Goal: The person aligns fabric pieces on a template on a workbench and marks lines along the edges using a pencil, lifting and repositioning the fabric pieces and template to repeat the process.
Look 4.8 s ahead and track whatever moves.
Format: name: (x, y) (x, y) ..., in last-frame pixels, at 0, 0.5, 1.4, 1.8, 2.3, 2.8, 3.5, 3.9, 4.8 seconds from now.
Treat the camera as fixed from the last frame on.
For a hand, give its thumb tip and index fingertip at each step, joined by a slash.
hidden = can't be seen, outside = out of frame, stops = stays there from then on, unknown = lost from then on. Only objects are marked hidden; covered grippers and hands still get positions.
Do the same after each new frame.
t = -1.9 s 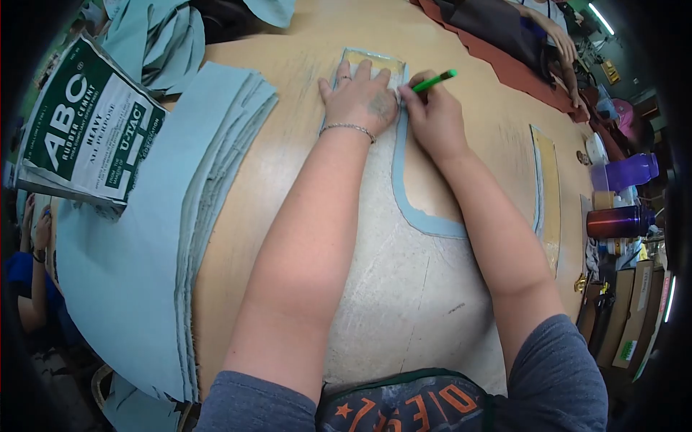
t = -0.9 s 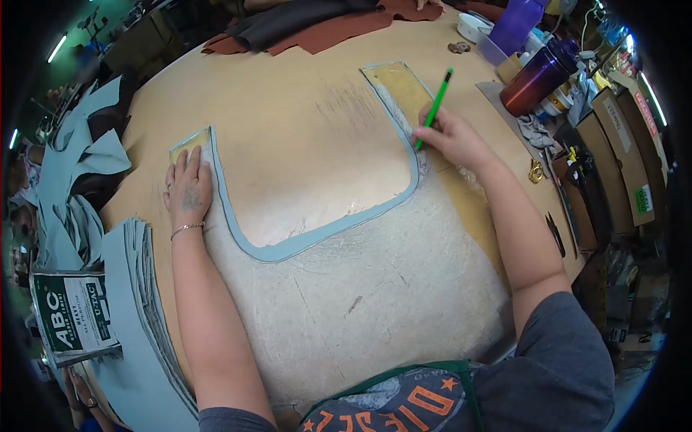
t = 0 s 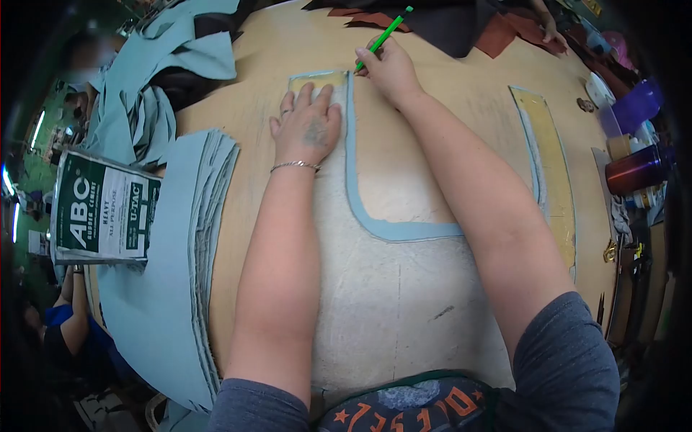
green pen: (383, 39) (352, 116) (563, 129) (546, 67) (535, 67) (565, 81) (600, 272) (607, 349) (596, 221)
right hand: (356, 50)/(363, 50) (334, 144)/(339, 129) (544, 142)/(545, 139) (524, 63)/(526, 66) (520, 69)/(525, 72) (549, 82)/(552, 84) (585, 259)/(588, 258) (590, 341)/(593, 338) (582, 211)/(584, 211)

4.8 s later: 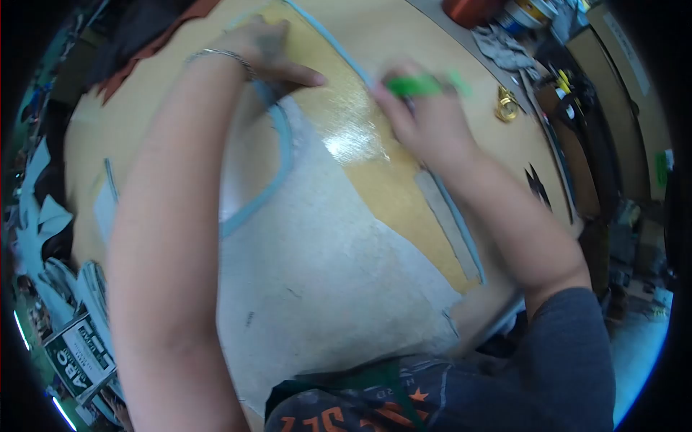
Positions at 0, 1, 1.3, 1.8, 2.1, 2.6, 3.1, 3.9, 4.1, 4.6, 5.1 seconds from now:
green pen: (419, 85) (475, 239) (472, 213) (497, 215) (497, 200) (485, 202) (484, 187) (482, 167) (483, 172) (484, 179) (488, 179)
bag-shaped cardboard template: (287, 265) (267, 280) (274, 267) (314, 226) (317, 211) (321, 180) (289, 216) (332, 223) (325, 234) (313, 265) (314, 273)
light blue fabric piece: (257, 203) (257, 203) (205, 254) (171, 332) (159, 308) (154, 365) outside outside stops
light blue fabric piece: outside outside outside outside outside outside outside outside outside (159, 423) (151, 406)
left hand: (313, 87)/(276, 32) (186, 380)/(179, 367) (184, 373)/(177, 366) (204, 385)/(183, 387) (202, 380)/(199, 372) (162, 431)/(154, 420) outside outside outside (181, 421)/(182, 422) (168, 421)/(171, 426)
right hand: (374, 91)/(385, 86) (483, 264)/(487, 251) (449, 254)/(464, 225) (489, 238)/(508, 224) (490, 224)/(503, 206) (472, 219)/(481, 204) (431, 252)/(449, 218) (477, 186)/(503, 173) (478, 194)/(503, 177) (479, 201)/(496, 184) (478, 200)/(494, 187)

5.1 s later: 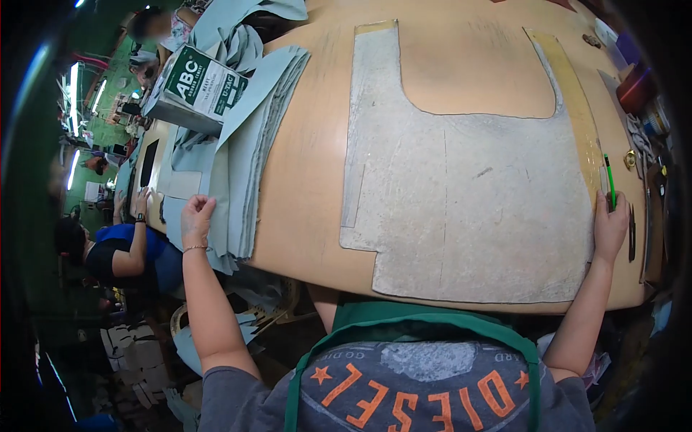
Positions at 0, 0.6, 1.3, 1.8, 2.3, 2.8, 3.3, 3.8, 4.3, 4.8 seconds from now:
green pen: (611, 184) (537, 169) (187, 165) (171, 153) (450, 63) (628, 191) (620, 211) (607, 221) (604, 217) (598, 228)
bag-shaped cardboard template: (474, 186) (378, 87) stops
light blue fabric piece: (216, 173) (199, 173) (209, 212) (218, 183) (306, 190) (474, 202) (470, 208) (460, 205) (458, 208) (473, 202)
left hand: (215, 197)/(209, 203) (205, 190)/(203, 195) (229, 217)/(226, 211) (214, 188)/(198, 178) (193, 198)/(182, 199) (188, 201)/(180, 206) (344, 250)/(313, 226) (354, 196)/(336, 189) (354, 210)/(321, 191) (348, 200)/(329, 195)
right hand: (602, 192)/(611, 196) (536, 182)/(543, 181) (195, 186)/(204, 187) (176, 177)/(184, 181) (437, 112)/(431, 106) (609, 212)/(606, 202) (600, 230)/(600, 219) (591, 234)/(593, 222) (588, 233)/(591, 222) (586, 242)/(592, 228)

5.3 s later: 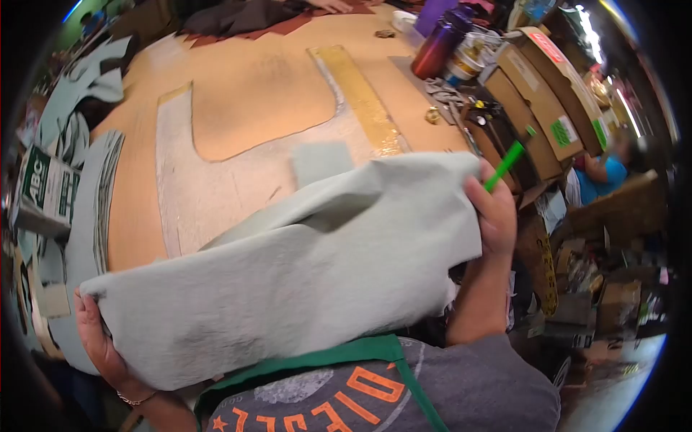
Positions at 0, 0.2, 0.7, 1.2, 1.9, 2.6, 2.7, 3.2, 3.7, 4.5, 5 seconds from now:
green pen: (506, 163) (406, 50) (400, 91) (406, 158) (347, 186) (342, 183) (345, 182) (345, 208) (338, 286) (328, 248) (388, 203)
light blue fabric piece: (297, 275) (240, 149) (246, 162) (264, 225) (272, 222) (283, 212) (280, 211) (291, 207) (297, 196) (288, 193) (283, 192)
left hand: (85, 299)/(97, 271) (80, 168)/(93, 160) (88, 220)/(103, 211) (177, 303)/(153, 265) (168, 144)/(155, 148) (201, 240)/(169, 215) (188, 251)/(158, 231) (181, 249)/(158, 227) (273, 280)/(241, 237) (260, 272)/(233, 235) (229, 260)/(208, 223)
right hand: (462, 178)/(454, 163) (377, 64)/(369, 65) (372, 117)/(367, 108) (396, 181)/(398, 170) (360, 195)/(366, 187) (357, 194)/(364, 186) (361, 194)/(365, 184) (372, 220)/(365, 192) (335, 254)/(340, 239) (327, 234)/(343, 234) (387, 220)/(403, 226)

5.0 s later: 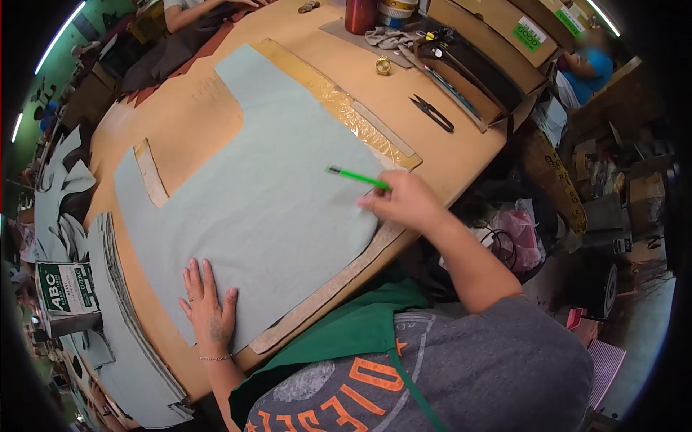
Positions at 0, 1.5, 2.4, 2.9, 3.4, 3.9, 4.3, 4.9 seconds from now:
green pen: (360, 178) outside (433, 4) (510, 66) (340, 136) (315, 148) (321, 155) (332, 145)
bag-shaped cardboard template: (341, 108) (321, 77) outside (230, 127) (215, 261) (225, 245) (235, 247) (226, 253)
light blue fabric piece: (259, 205) hidden hidden (198, 182) stops
right hand: (365, 197)/(385, 196) (411, 12)/outside outside (468, 68)/(458, 58) (331, 159)/(332, 143) (316, 159)/(332, 131) (326, 176)/(329, 132) (336, 168)/(338, 129)

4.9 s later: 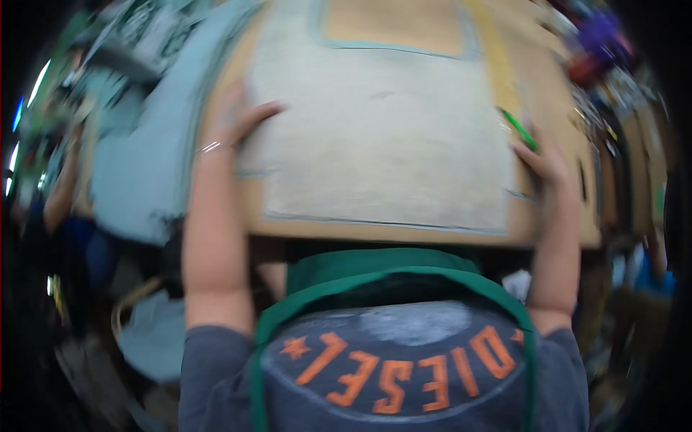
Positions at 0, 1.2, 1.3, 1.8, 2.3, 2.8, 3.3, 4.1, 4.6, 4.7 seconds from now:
green pen: (519, 130) (527, 133) (526, 131) (528, 137) (540, 136) (268, 141) (275, 152) (296, 182) (326, 220) (364, 224)
left hand: (282, 108)/(259, 81) (270, 120)/(243, 89) (269, 117)/(245, 87) (267, 118)/(246, 78) (256, 121)/(229, 91) (248, 154)/(232, 110) (251, 161)/(233, 111) (251, 159)/(235, 108) (348, 168)/(332, 109) (351, 176)/(332, 110)
right hand: (513, 147)/(528, 124) (515, 147)/(530, 139) (518, 147)/(532, 139) (519, 161)/(525, 144) (531, 151)/(537, 139) (242, 157)/(247, 153) (250, 167)/(257, 165) (268, 197)/(272, 192) (294, 229)/(304, 221) (331, 230)/(339, 226)

